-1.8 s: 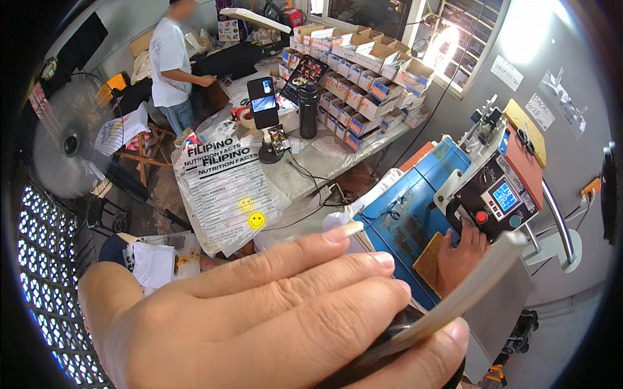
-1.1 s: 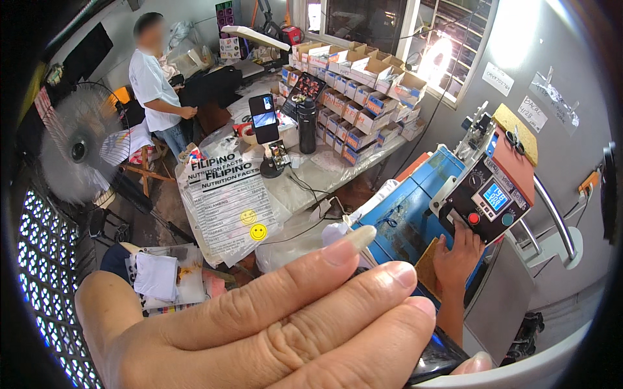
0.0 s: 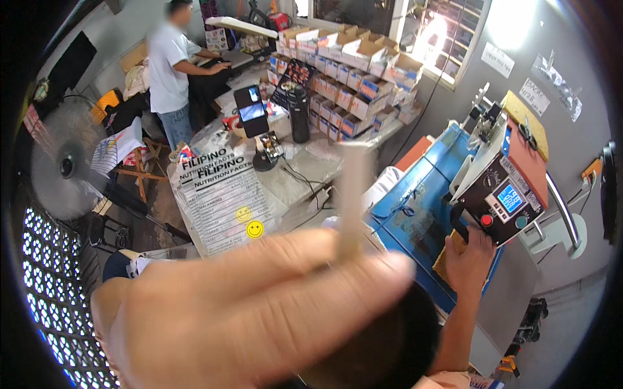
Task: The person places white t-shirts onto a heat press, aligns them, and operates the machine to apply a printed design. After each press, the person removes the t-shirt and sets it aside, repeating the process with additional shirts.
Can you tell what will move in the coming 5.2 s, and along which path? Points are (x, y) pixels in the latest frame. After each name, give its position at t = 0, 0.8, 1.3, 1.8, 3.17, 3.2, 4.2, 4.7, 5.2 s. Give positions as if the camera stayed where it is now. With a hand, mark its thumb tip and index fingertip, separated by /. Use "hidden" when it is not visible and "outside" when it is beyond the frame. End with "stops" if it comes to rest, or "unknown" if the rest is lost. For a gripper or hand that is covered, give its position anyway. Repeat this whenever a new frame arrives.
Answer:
dark cup with straw: (375, 336) (300, 153) (301, 150) stops
sliding heat press head with blue platen: (465, 199) (473, 195) (519, 257) (531, 293) (545, 281) stops
white t-shirt: (382, 190) (382, 190) (382, 190) (426, 240) (421, 269) (398, 199) (437, 237) (458, 205) (470, 182)
left hand: (347, 383)/(389, 245) (310, 161)/(294, 143) (309, 156)/(295, 134) (429, 192)/(430, 184) (428, 187)/(439, 181) (430, 195)/(439, 189) (378, 227)/(385, 216) (371, 156)/(370, 151) (419, 115)/(407, 116)
right hand: (450, 240)/(467, 228) (469, 247)/(480, 254) (510, 311)/(517, 314) (534, 326)/(534, 329) (464, 275)/(466, 276) (467, 276)/(469, 277) (482, 285)/(484, 285) (496, 307)/(499, 303) (529, 214)/(532, 222)

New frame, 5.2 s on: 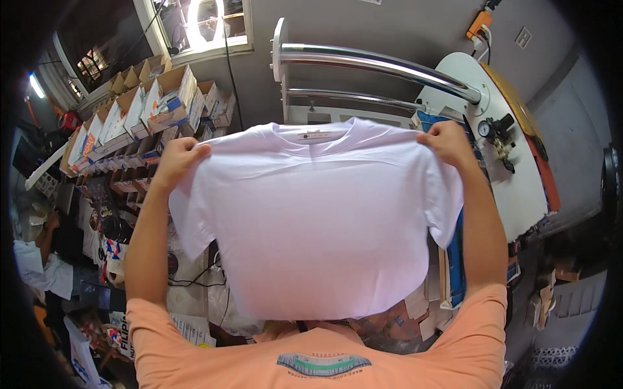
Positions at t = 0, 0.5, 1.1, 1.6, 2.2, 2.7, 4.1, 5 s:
white t-shirt: (316, 219) (313, 218) (312, 223) (310, 227) (310, 233) (315, 229) (306, 222) (314, 227)
left hand: (209, 150)/(200, 158) (228, 127)/(230, 129) (238, 267)/(236, 266) (224, 282)/(226, 282) (227, 275)/(232, 277) (222, 275)/(230, 275) (231, 153)/(236, 152) (227, 275)/(230, 277)
right hand: (423, 141)/(432, 144) (387, 130)/(386, 133) (388, 264)/(388, 267) (398, 274)/(396, 277) (400, 268)/(397, 268) (400, 267)/(394, 266) (398, 168)/(395, 169) (395, 265)/(390, 267)

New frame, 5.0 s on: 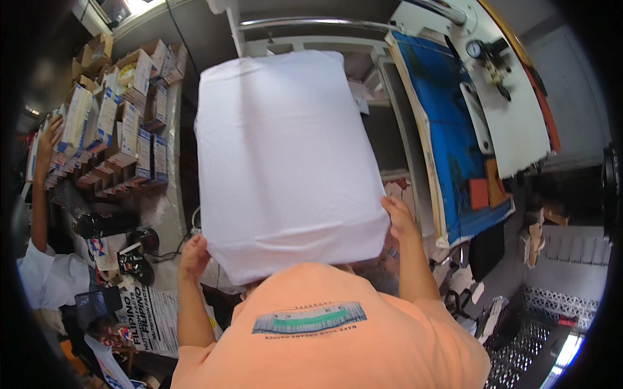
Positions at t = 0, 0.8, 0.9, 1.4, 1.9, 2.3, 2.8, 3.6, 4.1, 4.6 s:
clear transfer film sheet: (158, 319) (158, 319) (158, 319) (176, 333) (175, 349) (202, 344) (279, 169) (280, 153) stops
left hand: (205, 238)/(209, 238) (195, 267)/(189, 269) (194, 289)/(182, 294) (213, 307)/(203, 305) (162, 376)/(161, 375) (286, 313)/(274, 307) (258, 233)/(251, 215) (256, 223)/(248, 202) stops
right hand: (382, 198)/(376, 200) (394, 181)/(396, 180) (386, 171)/(388, 169) (300, 186)/(300, 183) (269, 213)/(269, 211) (223, 281)/(222, 278) (335, 162)/(333, 155) (344, 211)/(348, 194) stops

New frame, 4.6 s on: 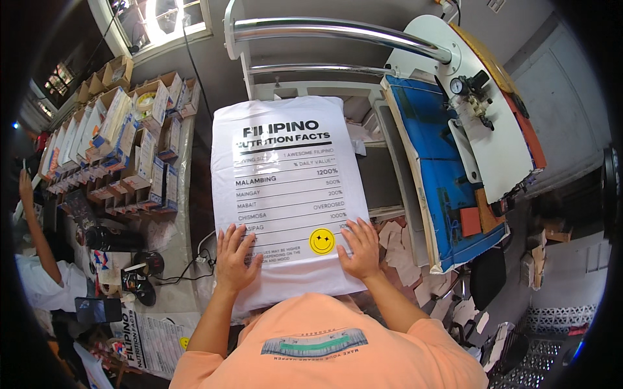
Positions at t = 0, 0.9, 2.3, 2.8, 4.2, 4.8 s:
sliding heat press head with blue platen: (462, 156) (462, 156) (462, 156) (462, 156) (420, 163) (305, 197)
white t-shirt: (290, 199) (289, 197) (287, 203) (286, 205) (296, 289) (296, 289)
left hand: (260, 256)/(252, 236) (216, 177)/(215, 178) (214, 222)/(218, 221) (203, 243)/(202, 243) (242, 252)/(238, 248) (236, 320)/(232, 315)
right hand: (342, 246)/(345, 231) (359, 169)/(356, 171) (373, 196)/(368, 197) (380, 220)/(379, 217) (444, 212)/(462, 202) (297, 250)/(344, 209)

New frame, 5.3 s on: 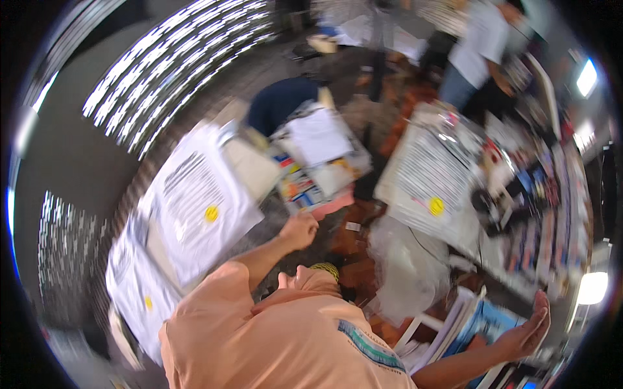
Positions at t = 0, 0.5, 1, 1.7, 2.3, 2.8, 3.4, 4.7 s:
white t-shirt with nutrition facts print: (200, 204) (200, 204) (200, 204) (200, 204) (200, 204) (208, 214) (227, 213) outside
clear transfer film sheet: (195, 194) (195, 194) (188, 206) (197, 208) (244, 98) (379, 239) (404, 287) hidden
left hand: (312, 230)/(314, 229) (239, 240)/(237, 227) (242, 242)/(236, 229) (236, 245)/(228, 234) (220, 249)/(207, 235) (170, 192)/(163, 193) (231, 190)/(232, 175) outside
right hand: (545, 314)/(549, 301) (234, 184)/(231, 177) (237, 215)/(232, 213) (199, 184)/(200, 184) (301, 88)/(305, 83) (379, 309)/(379, 307) (377, 292)/(373, 293) outside

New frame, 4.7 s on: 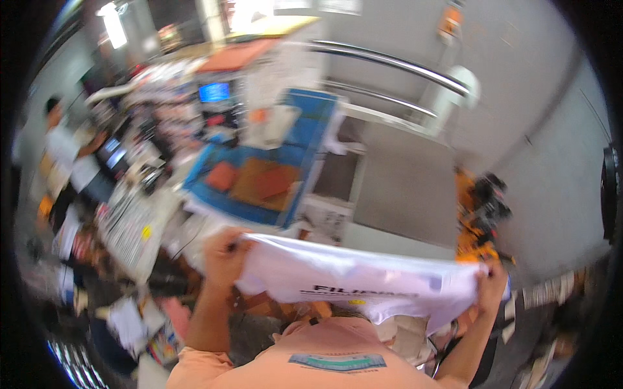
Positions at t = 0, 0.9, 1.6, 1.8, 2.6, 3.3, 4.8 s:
sliding heat press head with blue platen: (258, 141) (258, 141) (258, 141) (258, 141) (258, 141) (307, 132) (419, 164)
white t-shirt: (348, 126) (348, 126) (348, 126) (348, 126) (348, 126) hidden (264, 166)
white t-shirt with nutrition facts print: (360, 284) (398, 201) (401, 204) (404, 203) (407, 203) (407, 203) hidden
left hand: (252, 240)/(249, 235) (373, 126)/(366, 118) (353, 151)/(349, 152) (383, 135)/(384, 131) (313, 120)/(310, 108) (305, 152)/(268, 149) (178, 162)/(183, 165)
right hand: (479, 274)/(481, 272) (443, 153)/(450, 147) (448, 238)/(460, 229) (454, 225)/(463, 219) (421, 269)/(427, 253) (412, 232)/(414, 223) (298, 233)/(306, 233)

